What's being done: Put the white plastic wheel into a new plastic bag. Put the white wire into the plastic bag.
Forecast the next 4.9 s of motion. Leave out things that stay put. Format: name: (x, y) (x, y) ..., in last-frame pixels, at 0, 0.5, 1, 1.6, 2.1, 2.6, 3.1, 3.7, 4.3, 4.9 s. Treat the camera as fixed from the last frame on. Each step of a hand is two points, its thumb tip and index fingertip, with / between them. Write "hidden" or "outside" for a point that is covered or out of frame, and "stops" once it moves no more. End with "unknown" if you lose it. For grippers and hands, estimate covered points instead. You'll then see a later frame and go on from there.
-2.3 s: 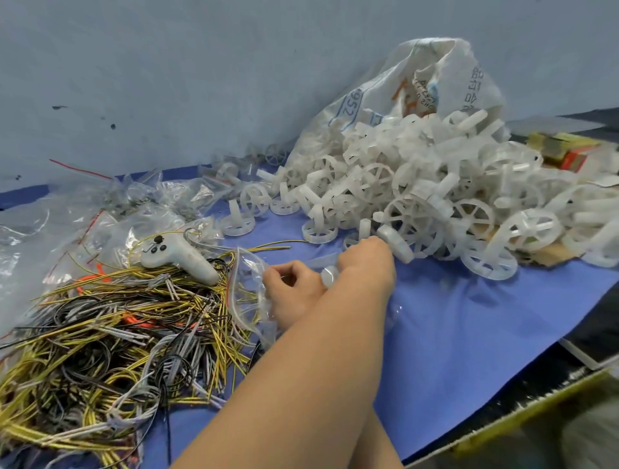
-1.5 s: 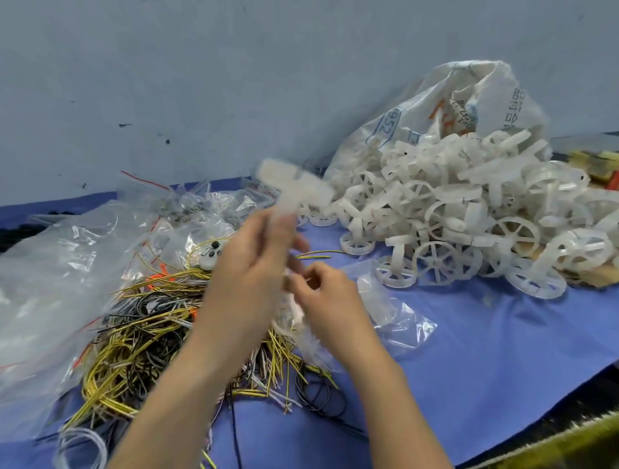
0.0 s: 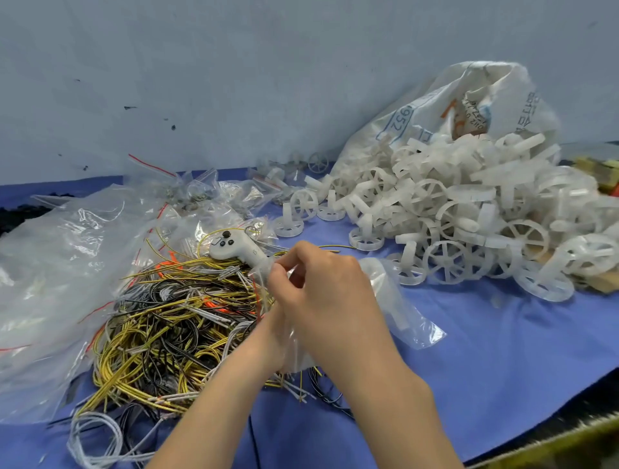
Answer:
white plastic wheel: hidden hidden (400, 309) (384, 310) (389, 305) (383, 304) (380, 308) (382, 311) (390, 311) hidden
clear zip bag with red seal: (379, 309) (376, 311) (319, 315) (296, 307) (302, 302) (296, 297) (292, 301) (369, 302) (381, 308) (300, 311)
white wire bundle: hidden hidden hidden hidden hidden (180, 229) (227, 257) (254, 257) (280, 257) (261, 268)
right hand: (270, 263)/(273, 273) (255, 279)/(258, 287) (307, 256)/(310, 269) (292, 257)/(286, 244) (298, 255)/(288, 241) (296, 254)/(275, 242) (291, 250)/(281, 232) (269, 270)/(268, 264) (291, 266)/(270, 248) (300, 262)/(274, 248)

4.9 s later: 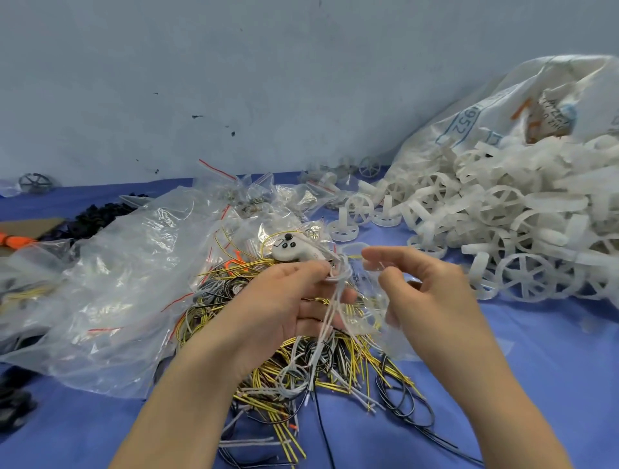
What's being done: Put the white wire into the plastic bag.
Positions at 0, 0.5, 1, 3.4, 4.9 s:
clear zip bag with red seal: (382, 319) (389, 333) (402, 335) (366, 330) (392, 322)
white wire bundle: (336, 273) (357, 263) (365, 264) (337, 331) hidden
left hand: (332, 265)/(349, 278) (340, 236)/(339, 246) (381, 298)/(356, 221) (336, 292)/(351, 272) (275, 272)/(266, 275)
right hand: (381, 269)/(357, 254) (366, 259)/(361, 268) (377, 256)/(372, 264) (367, 272)/(347, 267) (390, 262)/(371, 262)

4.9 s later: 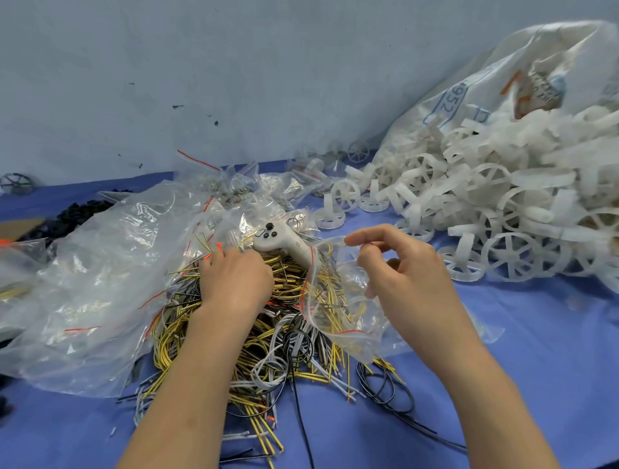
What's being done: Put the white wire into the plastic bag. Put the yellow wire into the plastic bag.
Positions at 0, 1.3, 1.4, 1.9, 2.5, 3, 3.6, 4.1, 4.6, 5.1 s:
white plastic wheel: hidden (453, 318) (457, 321) (436, 318) (366, 328) (369, 322) (372, 313) stops
clear zip bag with red seal: (366, 309) (349, 312) (349, 311) (339, 348) (356, 339) (361, 338) (362, 329) (365, 334) (364, 331) (369, 332)
yellow wire bundle: hidden (230, 208) (234, 216) (302, 261) (324, 224) (328, 227) (326, 227) (326, 229) (322, 238) (327, 237)
left hand: (254, 263)/(247, 266) (220, 191)/(240, 188) (227, 191)/(251, 194) (300, 248)/(317, 234) (305, 211)/(347, 228) (318, 224)/(348, 245) (286, 223)/(330, 266) (290, 231)/(326, 268) (272, 216)/(324, 272) (335, 270)/(346, 244)
right hand: (363, 247)/(342, 248) (331, 243)/(323, 237) (340, 232)/(337, 223) (294, 276)/(294, 283) (331, 232)/(314, 226) (334, 234)/(324, 243) (347, 228)/(344, 241) (347, 230)/(345, 244) (340, 237)/(339, 240) (346, 231)/(337, 236)

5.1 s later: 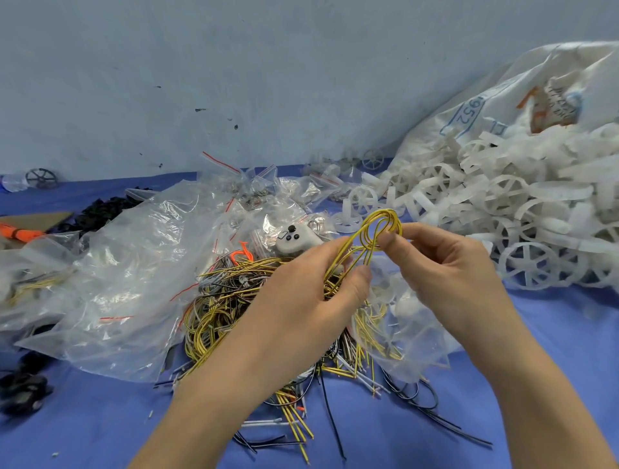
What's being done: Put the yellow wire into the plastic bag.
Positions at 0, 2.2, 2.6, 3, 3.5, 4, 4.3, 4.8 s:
white plastic wheel: (411, 309) (461, 311) (457, 315) (454, 319) (448, 322) hidden hidden hidden
clear zip bag with red seal: (406, 327) (443, 312) (380, 329) (417, 320) (348, 324) (359, 302) (354, 304) (354, 314)
white wire bundle: hidden hidden hidden (324, 350) (324, 329) hidden hidden hidden
yellow wire bundle: (368, 237) hidden hidden (414, 292) (416, 289) hidden hidden hidden
right hand: (385, 232)/(375, 237) (329, 288)/(307, 285) (368, 267)/(348, 264) (303, 286)/(289, 283) (326, 262)/(310, 258) (373, 246)/(354, 240) (360, 248)/(342, 244) (348, 257)/(331, 255)

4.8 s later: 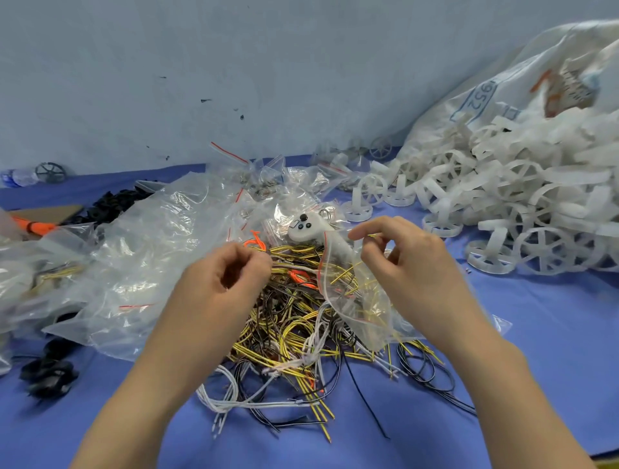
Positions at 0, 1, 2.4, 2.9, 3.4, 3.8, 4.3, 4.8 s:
clear zip bag with red seal: (372, 298) (375, 295) (439, 303) (444, 305) (455, 304) (355, 316) (351, 316) (359, 318)
white wire bundle: hidden hidden hidden hidden (349, 329) (341, 322) stops
yellow wire bundle: hidden hidden (432, 277) (430, 275) (445, 276) (439, 274) (435, 274) (407, 277)
black wire bundle: (268, 288) (279, 260) hidden hidden hidden hidden hidden hidden
left hand: (273, 251)/(267, 268) (262, 271)/(279, 273) (368, 294)/(376, 272) unknown
right hand: (366, 243)/(349, 241) (375, 238)/(365, 212) (315, 271)/(296, 256) (310, 275)/(291, 260) (349, 256)/(333, 243) (345, 261)/(328, 258) (338, 262)/(324, 264) (345, 248)/(358, 285)

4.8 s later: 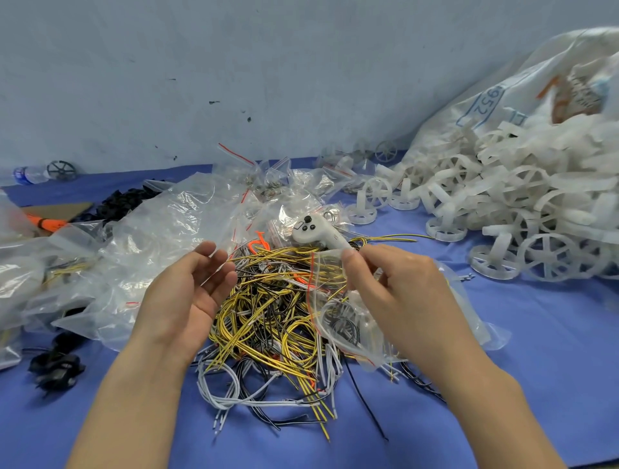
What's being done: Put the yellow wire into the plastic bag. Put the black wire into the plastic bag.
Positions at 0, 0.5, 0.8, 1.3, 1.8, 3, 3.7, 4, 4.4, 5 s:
white plastic wheel: (470, 317) (417, 295) (422, 295) hidden hidden hidden hidden hidden hidden (459, 316)
clear zip bag with red seal: (360, 319) (410, 283) (420, 278) (383, 297) (390, 297) (382, 305) (396, 286) (407, 287) (407, 298) (430, 299)
white wire bundle: (343, 323) (424, 268) (433, 266) hidden hidden hidden hidden hidden hidden hidden
yellow wire bundle: (409, 280) (385, 282) (393, 277) (373, 283) (382, 281) (382, 290) hidden hidden hidden (431, 272)
black wire bundle: hidden (442, 307) (455, 298) (422, 325) (433, 309) (422, 327) (423, 317) (429, 312) (429, 309) (429, 304)
small zip bag of metal parts: hidden hidden hidden hidden hidden (258, 172) (338, 228) (380, 244) (350, 248) hidden
left hand: (211, 258)/(216, 246) (213, 246)/(222, 232) (221, 237)/(230, 223) (237, 213)/(254, 200) (275, 201)/(273, 202) (228, 134)/(249, 149) (322, 211)/(329, 211) (386, 241)/(388, 241) (374, 270)/(383, 258) (333, 286)/(348, 280)
right hand: (347, 250)/(360, 287) (442, 221)/(428, 248) (459, 215)/(442, 248) (386, 223)/(388, 265) (388, 218)/(396, 262) (372, 233)/(375, 275) (399, 228)/(389, 223) (399, 211)/(388, 204) (372, 220)/(360, 210) (319, 245)/(301, 240)

